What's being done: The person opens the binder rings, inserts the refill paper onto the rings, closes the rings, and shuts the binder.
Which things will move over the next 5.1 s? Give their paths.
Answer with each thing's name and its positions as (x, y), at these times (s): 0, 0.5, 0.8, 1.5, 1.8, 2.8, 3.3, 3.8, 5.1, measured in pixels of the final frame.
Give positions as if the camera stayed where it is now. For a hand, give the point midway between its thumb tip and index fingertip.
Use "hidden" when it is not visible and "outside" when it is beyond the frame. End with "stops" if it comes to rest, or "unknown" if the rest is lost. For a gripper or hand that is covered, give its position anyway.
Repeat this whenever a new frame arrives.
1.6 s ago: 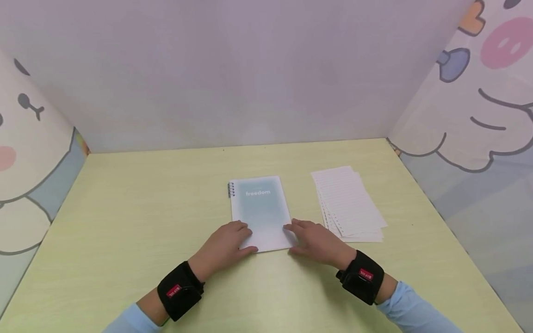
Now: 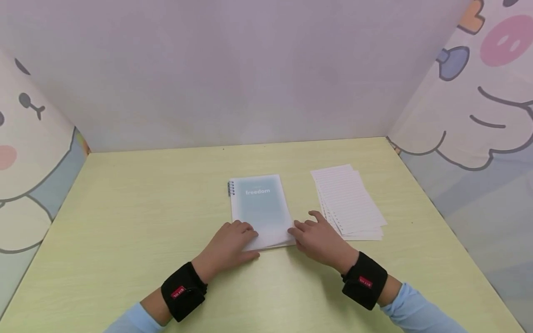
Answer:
ring binder notebook with pale blue cover: (261, 212) (261, 212) (262, 211) (261, 210) (261, 210) (258, 207) (255, 208) (250, 209) (238, 208)
left hand: (261, 245) (263, 244) (265, 244) (260, 241) (265, 236) (267, 226) (253, 204) (234, 191) (197, 190)
right hand: (297, 235) (298, 232) (297, 229) (294, 225) (292, 224) (278, 211) (260, 211) (241, 211) (225, 231)

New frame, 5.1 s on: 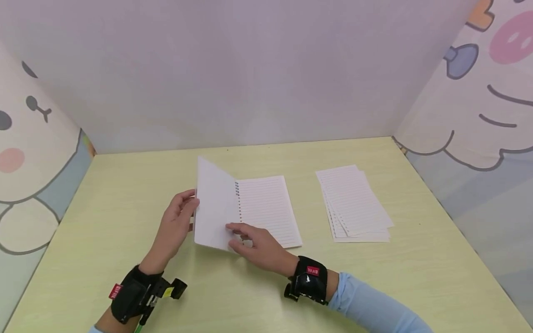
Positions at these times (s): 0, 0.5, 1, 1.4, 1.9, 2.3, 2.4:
left hand: (202, 194) (185, 203) (182, 214) (182, 222) (183, 226) (193, 214) (201, 210)
right hand: (231, 235) (240, 234) (251, 225) (255, 225) (262, 220) (262, 215) (261, 213)

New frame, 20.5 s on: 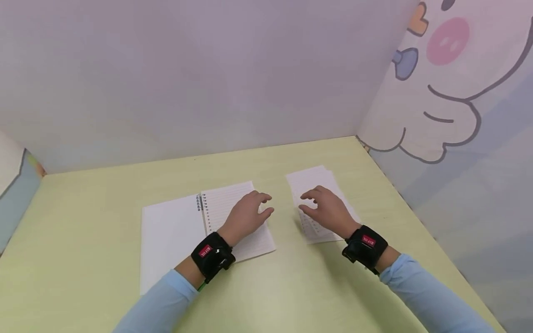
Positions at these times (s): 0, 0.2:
left hand: (275, 204) (288, 205)
right hand: (303, 203) (316, 200)

